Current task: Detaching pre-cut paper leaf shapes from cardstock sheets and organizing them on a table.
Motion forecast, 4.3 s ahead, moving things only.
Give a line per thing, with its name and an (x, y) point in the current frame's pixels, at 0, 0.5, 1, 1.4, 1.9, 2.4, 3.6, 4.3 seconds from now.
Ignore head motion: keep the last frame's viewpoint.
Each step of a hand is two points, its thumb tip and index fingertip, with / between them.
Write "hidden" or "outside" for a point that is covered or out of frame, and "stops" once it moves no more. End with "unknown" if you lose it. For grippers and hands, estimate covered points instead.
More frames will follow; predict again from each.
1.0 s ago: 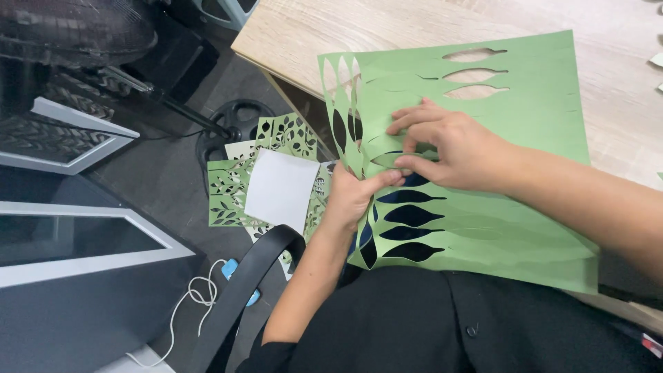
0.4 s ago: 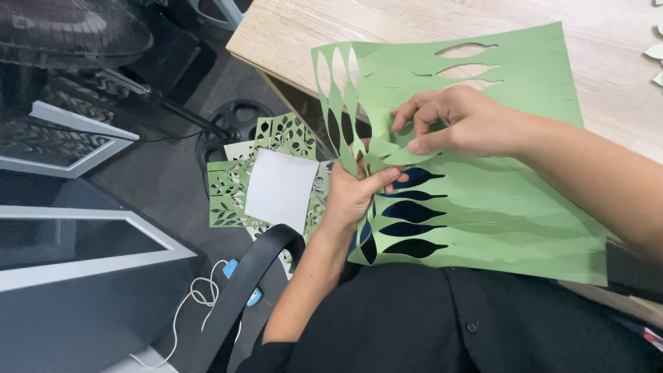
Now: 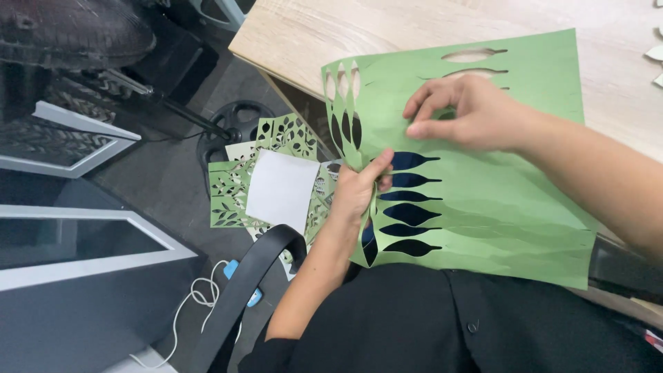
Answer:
green pre-cut cardstock sheet: (464, 166) (463, 169) (463, 169) (464, 171) (463, 170) (458, 175) (468, 181) (462, 182)
bunch of green paper leaves: (416, 128) (401, 146) (396, 133) (399, 134) (421, 105) (400, 130) (403, 129) (395, 145)
left hand: (391, 154)/(389, 162) (375, 149)/(388, 155) (391, 140)/(389, 155) (397, 138)/(397, 157) (387, 151)/(390, 160) (380, 137)/(374, 121) (383, 132)/(375, 131) (383, 140)/(386, 136)
right hand: (411, 136)/(416, 136) (406, 151)/(411, 146) (402, 143)/(397, 123) (404, 141)/(402, 126) (419, 110)/(423, 112) (405, 137)/(408, 125) (405, 135)/(404, 118) (396, 145)/(397, 137)

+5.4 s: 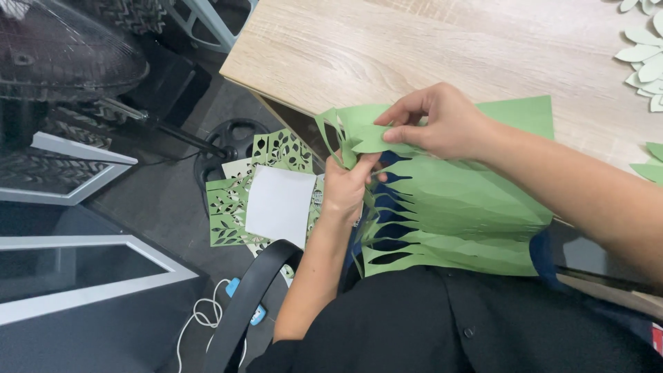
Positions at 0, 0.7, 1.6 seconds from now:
green pre-cut cardstock sheet: (445, 186) (438, 185) (458, 178)
bunch of green paper leaves: (379, 138) (404, 97) (388, 118)
left hand: (384, 143)/(376, 156) (357, 150)/(367, 134) (369, 126)/(357, 129)
right hand: (387, 145)/(383, 128) (406, 99)/(413, 106) (393, 119)/(396, 117)

